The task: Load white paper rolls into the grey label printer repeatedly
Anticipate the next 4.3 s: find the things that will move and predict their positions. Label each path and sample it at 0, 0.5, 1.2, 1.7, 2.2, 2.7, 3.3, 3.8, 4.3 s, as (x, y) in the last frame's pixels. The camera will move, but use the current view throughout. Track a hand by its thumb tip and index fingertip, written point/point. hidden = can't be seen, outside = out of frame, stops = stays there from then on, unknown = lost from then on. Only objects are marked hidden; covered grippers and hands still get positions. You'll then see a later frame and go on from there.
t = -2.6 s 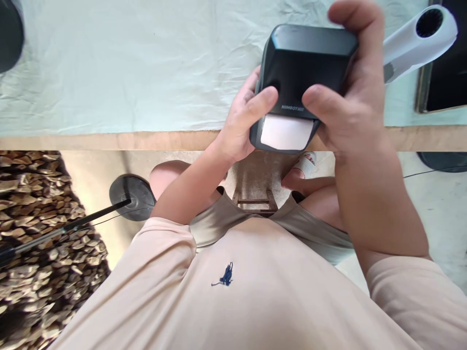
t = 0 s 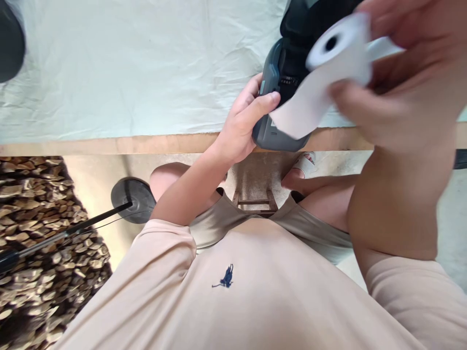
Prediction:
grey label printer: (283, 97) (287, 93) (290, 92) (290, 94) (288, 95) (286, 94) (295, 91) (293, 86) (288, 94)
white paper roll with narrow core: (337, 56) (369, 64) (348, 85) stops
white paper roll with wide core: (414, 37) (414, 37) (414, 37) (370, 55) (331, 71) (298, 84) (297, 99) (291, 124) (275, 138)
left hand: (274, 93)/(286, 76) (263, 89)/(280, 79) (266, 86)/(286, 66) (267, 87)/(288, 63) (270, 90)/(283, 74) (268, 83)/(281, 79) (284, 111)/(285, 81) (275, 106)/(279, 72) (249, 108)/(279, 104)
right hand: (355, 79)/(349, 25) (356, 73)/(363, 46) (439, 66)/outside unknown

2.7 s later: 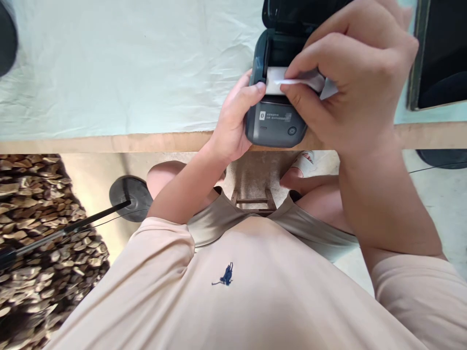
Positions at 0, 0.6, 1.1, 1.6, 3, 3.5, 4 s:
grey label printer: (281, 92) (290, 89) (287, 83) (283, 92) (290, 93) (286, 91) (282, 90)
white paper roll with wide core: (292, 82) (290, 97) (285, 122) (270, 137) (292, 91) (294, 103) (424, 23)
left hand: (263, 81)/(275, 76) (279, 109)/(280, 78) (270, 104)/(273, 69) (244, 106)/(275, 102) (265, 88)/(283, 70) unknown
right hand: (291, 100)/(292, 75) (378, 20)/outside (340, 59)/(321, 44) (285, 114)/(286, 46) unknown

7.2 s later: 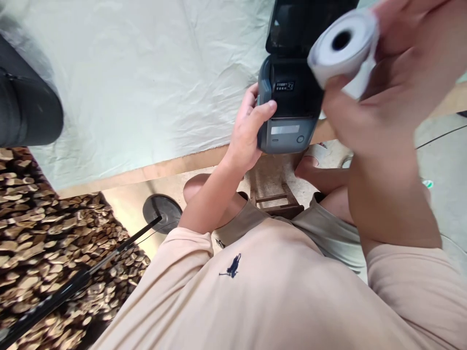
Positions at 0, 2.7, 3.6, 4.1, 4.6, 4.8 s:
grey label printer: (290, 102) (294, 97) (299, 91) (305, 99) (297, 99) (296, 102)
white paper roll with narrow core: (344, 51) (285, 139) (281, 131) (303, 103) (301, 105) (304, 109)
left hand: (272, 103)/(274, 82) (267, 98)/(274, 78) (247, 101)/(254, 102) (268, 96)/(295, 77) (224, 122)/(253, 94) (237, 133)/(270, 108)
right hand: (346, 85)/(351, 27) (309, 105)/(326, 38) (304, 123)/(338, 20) unknown

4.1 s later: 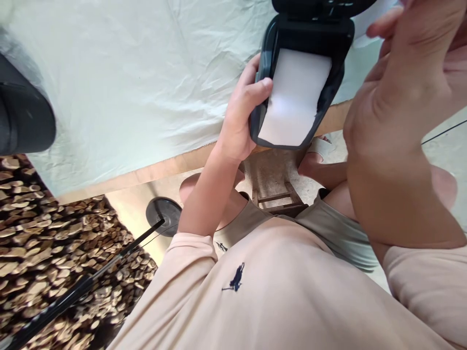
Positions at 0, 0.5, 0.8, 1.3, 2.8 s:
grey label printer: (301, 83) (293, 87) (293, 91) (283, 77) (241, 77)
white paper roll with narrow core: (299, 87) (297, 89) (301, 96) hidden (305, 77)
left hand: (258, 82)/(288, 56) (215, 117)/(245, 85) (230, 129)/(264, 98) (247, 75)/(263, 47) (204, 79)/(228, 60)

